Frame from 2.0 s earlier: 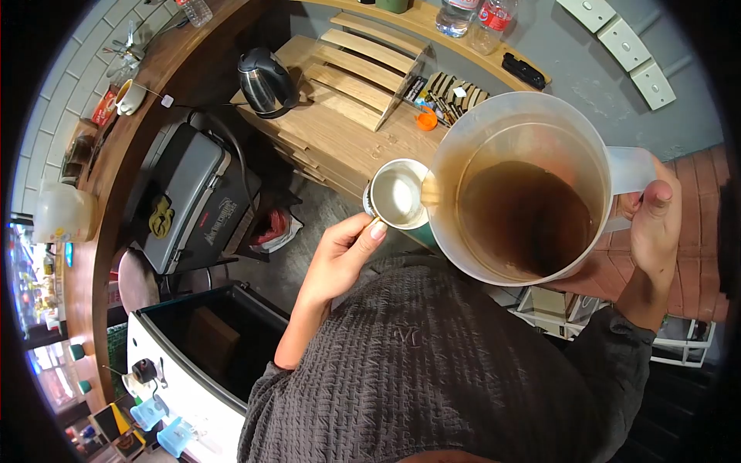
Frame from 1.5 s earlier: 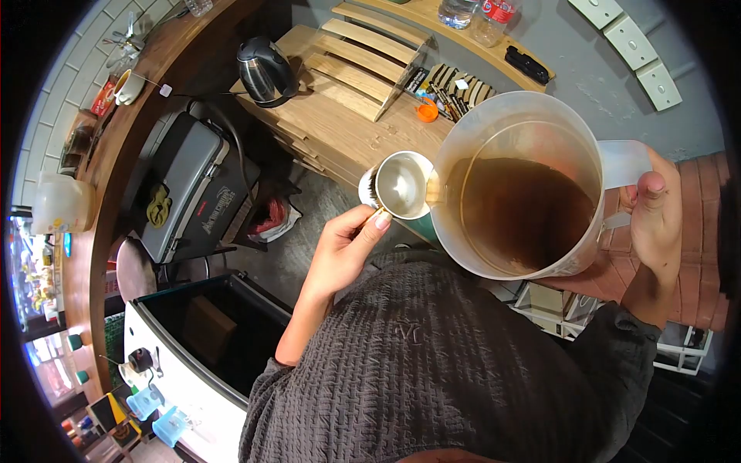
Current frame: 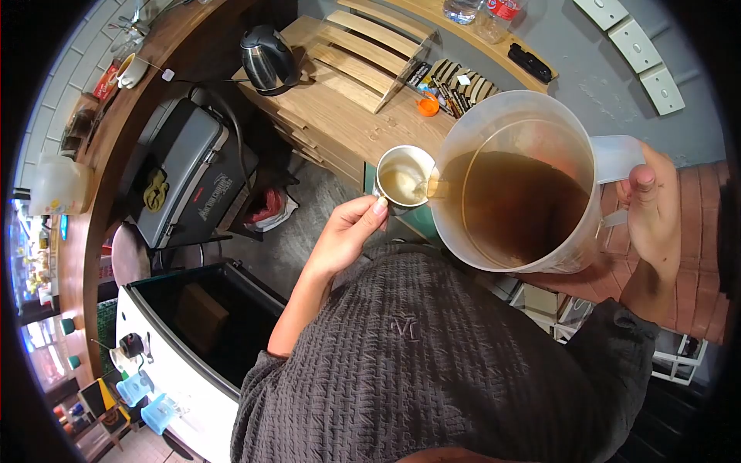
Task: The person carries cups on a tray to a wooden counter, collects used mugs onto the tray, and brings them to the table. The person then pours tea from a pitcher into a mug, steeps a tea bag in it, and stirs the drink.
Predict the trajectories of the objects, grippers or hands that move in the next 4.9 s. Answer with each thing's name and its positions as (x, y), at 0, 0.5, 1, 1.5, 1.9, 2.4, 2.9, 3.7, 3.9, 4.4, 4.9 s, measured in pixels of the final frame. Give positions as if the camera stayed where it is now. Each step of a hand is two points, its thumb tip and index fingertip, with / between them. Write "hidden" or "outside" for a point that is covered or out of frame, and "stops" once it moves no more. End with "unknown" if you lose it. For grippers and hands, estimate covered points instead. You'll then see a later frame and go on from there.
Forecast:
translucent plastic tea pitcher: (518, 183) (517, 177) (512, 171) (503, 175) (504, 180) (508, 187) (516, 191) (514, 190) (513, 185) (503, 178) (497, 179)
white mug with gold handle: (405, 177) (408, 179) (404, 184) (388, 188) (392, 182) (401, 186) (410, 187) (413, 189) (412, 188) (402, 183) (395, 183)
left hand: (382, 205)/(386, 228) (386, 205)/(386, 227) (382, 208)/(378, 232) (362, 210)/(366, 231) (369, 207)/(370, 230) (381, 212)/(378, 232) (389, 214)/(388, 233) (390, 210)/(385, 238) (389, 211)/(386, 234) (380, 210)/(372, 236) (374, 212)/(369, 236)
right hand: (650, 174)/(611, 170) (639, 161)/(603, 163) (633, 154)/(597, 157) (626, 164)/(588, 159) (638, 171)/(604, 174) (630, 184)/(596, 171) (627, 187)/(596, 172) (620, 180)/(595, 174) (622, 176)/(594, 170) (622, 155)/(590, 157) (623, 158)/(588, 159)

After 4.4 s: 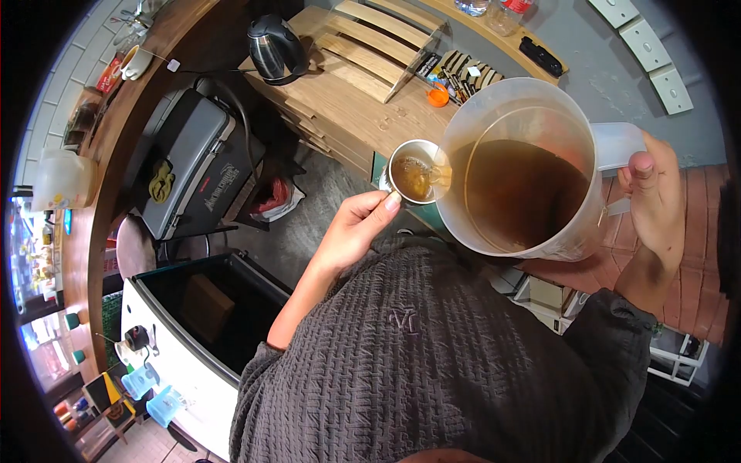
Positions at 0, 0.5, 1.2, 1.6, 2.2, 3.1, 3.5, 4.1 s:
translucent plastic tea pitcher: (522, 170) (517, 170) (514, 170) (511, 168) (486, 133) (461, 108) (463, 105) (296, 94)
white mug with gold handle: (418, 172) (411, 172) (410, 174) (410, 174) (360, 149) (343, 171) (343, 170) (201, 180)
left hand: (395, 200)/(387, 225) (389, 201)/(383, 225) (394, 206)/(386, 228) (395, 212)/(397, 222) (357, 191)/(352, 197) (354, 216)/(335, 228) (360, 210)/(346, 219) (193, 210)/(193, 215)
right hand: (638, 153)/(605, 152) (640, 156)/(603, 155) (637, 165)/(607, 164) (637, 161)/(606, 161) (586, 127)/(566, 152) (500, 126)/(488, 134) (502, 138)/(489, 143) (232, 148)/(240, 114)

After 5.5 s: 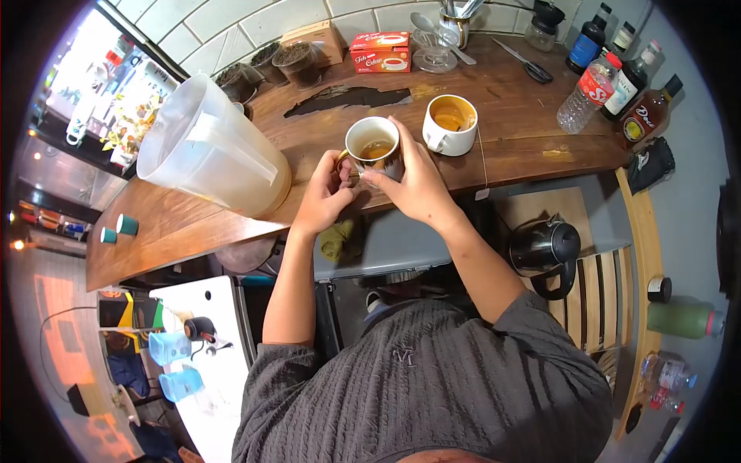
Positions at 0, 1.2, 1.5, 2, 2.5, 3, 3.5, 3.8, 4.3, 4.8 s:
tea bag with string and tag: (453, 119) (376, 84) (366, 151) (341, 126) (357, 149) (362, 151) (370, 147) (363, 140) (358, 143) (359, 146)
left hand: (354, 192)/(352, 166) (353, 184)/(351, 167) (353, 184)/(351, 167) (353, 182)/(351, 168) (354, 182)/(351, 170) (352, 181)/(352, 170) stops
right hand: (367, 176)/(394, 120) (393, 9)/(383, 25) (366, 122)/(371, 138) (344, 64)/(347, 76) (364, 119)/(370, 130) (367, 120)/(373, 129) (377, 117)/(380, 126) (372, 89)/(371, 97) (368, 88)/(366, 95) (357, 105)/(361, 110)

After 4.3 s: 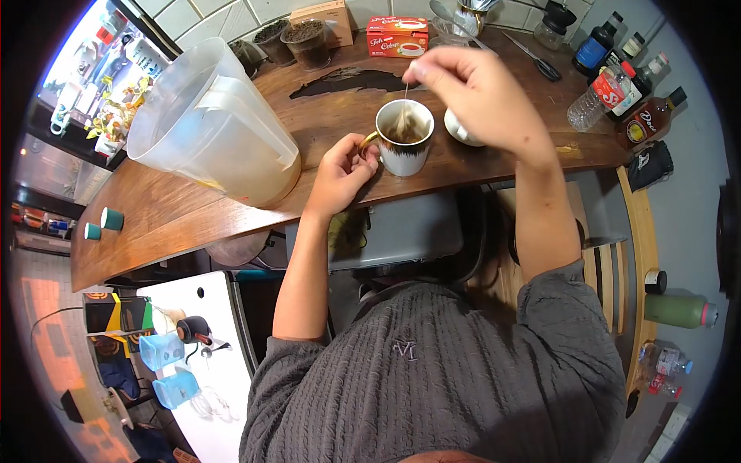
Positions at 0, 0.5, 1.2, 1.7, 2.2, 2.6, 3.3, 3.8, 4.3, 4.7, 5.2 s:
white mug with gold handle: (404, 138) (404, 137) (405, 137) (404, 139) (404, 138) (404, 138) (404, 139) (404, 138) (404, 140) (364, 226) (279, 410)
tea bag with string and tag: (404, 125) (403, 128) (405, 119) (406, 116) (409, 101) (404, 103) (402, 116) (472, 76) (485, 110) (485, 110) hidden
left hand: (375, 164)/(375, 153) (374, 163)/(376, 152) (372, 166)/(375, 152) (372, 168)/(376, 153) (372, 169)/(375, 154) (373, 168)/(376, 154) (373, 167)/(376, 155) (372, 168)/(376, 154) (369, 136)/(376, 158) (336, 257)/(346, 269) (271, 431)/(285, 430)
right hand: (421, 67)/(414, 74) (407, 83)/(405, 90) (423, 52)/(411, 60) (425, 57)/(417, 64) (425, 14)/(414, 27) (417, 22)/(417, 40) (420, 41)/(418, 49) (501, 15)/(492, 27) (532, 123)/(539, 111) (422, 256)/(419, 214) (296, 411)/(259, 395)

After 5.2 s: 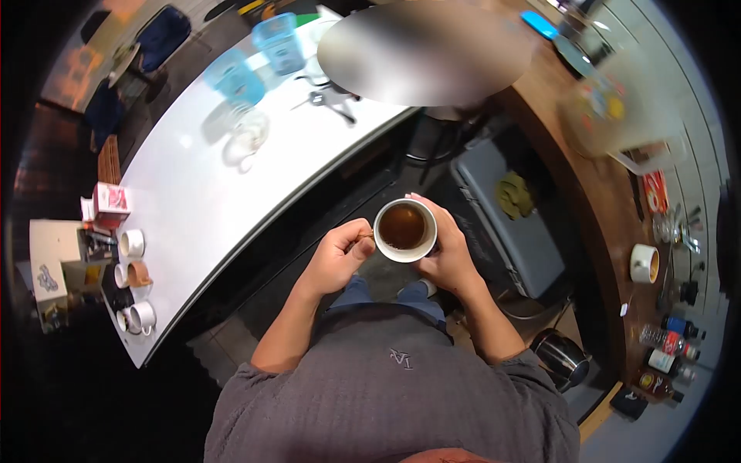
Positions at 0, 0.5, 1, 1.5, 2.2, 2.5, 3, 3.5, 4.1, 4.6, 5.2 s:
white mug with gold handle: (405, 230) (239, 223) (231, 204) (226, 189) (219, 182) stops
long metal spoon: (331, 108) (331, 108) (332, 109) (326, 125) (203, 172) (207, 179) stops
left hand: (371, 236)/(361, 249) (219, 238)/(237, 241) (216, 220)/(231, 228) (213, 203)/(224, 213) (204, 195)/(216, 206) (204, 195)/(218, 204) stops
right hand: (402, 250)/(416, 195) (319, 155)/(333, 137) (347, 124)/(360, 124) (356, 108)/(352, 112) (203, 168)/(203, 165) (205, 179)/(204, 174) (203, 181)/(204, 178) (205, 183)/(206, 179) (203, 187)/(204, 183) (204, 181)/(206, 179) (203, 187)/(206, 185)

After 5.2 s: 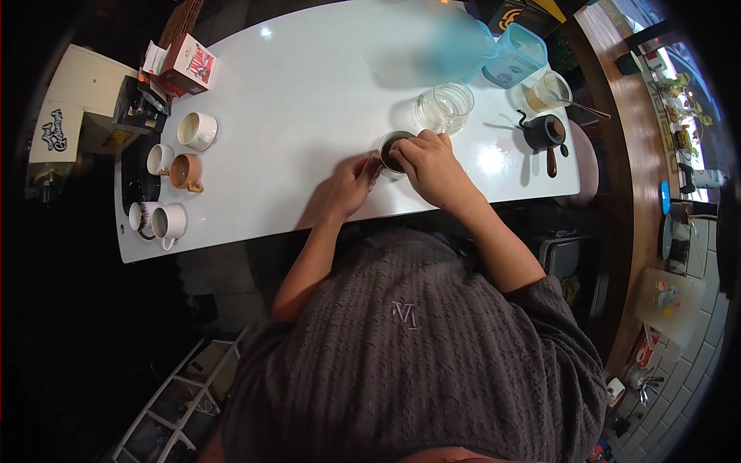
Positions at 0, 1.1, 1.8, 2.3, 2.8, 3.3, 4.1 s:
white mug with gold handle: (397, 154) (398, 155) (400, 155) (401, 154) (399, 153) (392, 151) (325, 112)
long metal spoon: (395, 152) (396, 148) (405, 144) (419, 163) (518, 156) (515, 152) (505, 146)
left hand: (376, 158)/(385, 172) (376, 156)/(377, 178) (373, 155)/(374, 180) (377, 157)/(381, 177) (374, 157)/(381, 175) (380, 164)/(380, 174) (315, 124)/(321, 138)
right hand: (398, 158)/(401, 157) (400, 155)/(404, 152) (417, 172)/(417, 158) (444, 195)/(440, 186) (531, 178)/(530, 172) (522, 177)/(522, 177) (591, 405)/(617, 352)

